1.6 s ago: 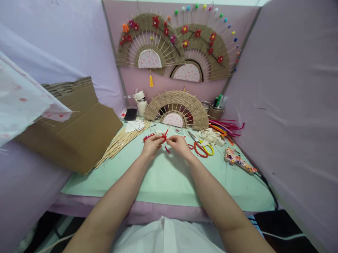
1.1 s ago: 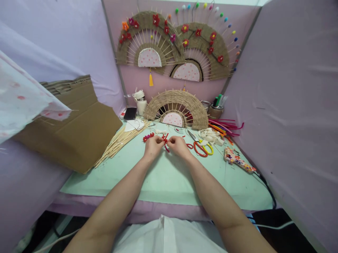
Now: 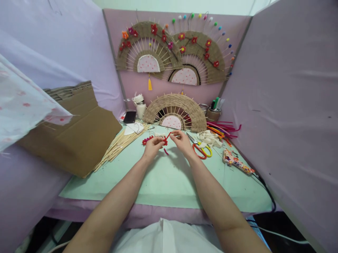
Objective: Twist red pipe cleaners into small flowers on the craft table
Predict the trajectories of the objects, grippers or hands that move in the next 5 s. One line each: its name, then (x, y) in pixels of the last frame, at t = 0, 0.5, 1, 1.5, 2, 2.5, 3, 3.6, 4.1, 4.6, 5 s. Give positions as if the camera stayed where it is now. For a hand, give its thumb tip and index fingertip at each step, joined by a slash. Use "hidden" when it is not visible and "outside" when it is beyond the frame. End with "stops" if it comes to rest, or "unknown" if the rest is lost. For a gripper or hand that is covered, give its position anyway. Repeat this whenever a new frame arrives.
right hand: (170, 135)/(171, 134) (172, 140)/(169, 140) (169, 144)/(169, 141) (166, 140)/(167, 140) (166, 140)/(167, 141) (167, 141)/(169, 141) (167, 139)/(166, 140) (168, 139)/(166, 140) (164, 142)/(164, 142) (168, 143)/(168, 144) (167, 142)/(167, 142)

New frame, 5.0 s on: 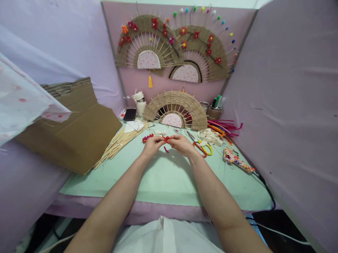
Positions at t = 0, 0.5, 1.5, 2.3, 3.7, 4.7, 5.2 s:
right hand: (167, 140)/(167, 140) (169, 134)/(166, 134) (168, 135)/(168, 138) stops

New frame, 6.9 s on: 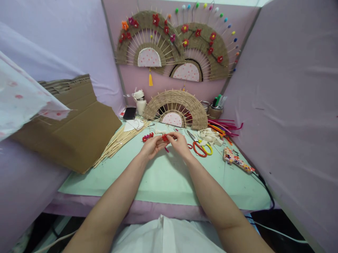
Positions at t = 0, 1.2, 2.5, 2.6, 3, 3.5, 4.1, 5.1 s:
right hand: (168, 135)/(165, 136) (168, 136)/(167, 139) (167, 135)/(164, 136) (167, 135)/(165, 134) (167, 135)/(164, 136) (171, 132)/(168, 130) (173, 130)/(171, 131) (169, 137)/(164, 136)

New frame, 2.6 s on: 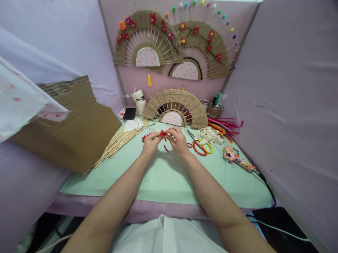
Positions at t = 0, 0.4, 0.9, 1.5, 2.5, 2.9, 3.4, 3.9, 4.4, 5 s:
red pipe cleaner flower: (163, 134) (163, 134) (163, 134) (163, 133) (165, 139) (165, 139) (161, 136) (161, 137) (165, 142) (164, 142)
left hand: (165, 136)/(165, 135) (165, 136)/(166, 135) (164, 134)/(165, 134) (164, 134)/(165, 137) (167, 139)/(164, 137) (165, 138)/(164, 137) (162, 136)/(162, 134) (163, 138)/(162, 135) (166, 144)/(167, 142) (167, 143)/(166, 143)
right hand: (166, 135)/(164, 134) (166, 135)/(164, 135) (170, 132)/(167, 129) (172, 129)/(170, 130) (168, 136)/(163, 135) (170, 135)/(166, 135) (168, 134)/(166, 134) (168, 134)/(167, 136) (169, 136)/(168, 137) (166, 142)/(166, 140)

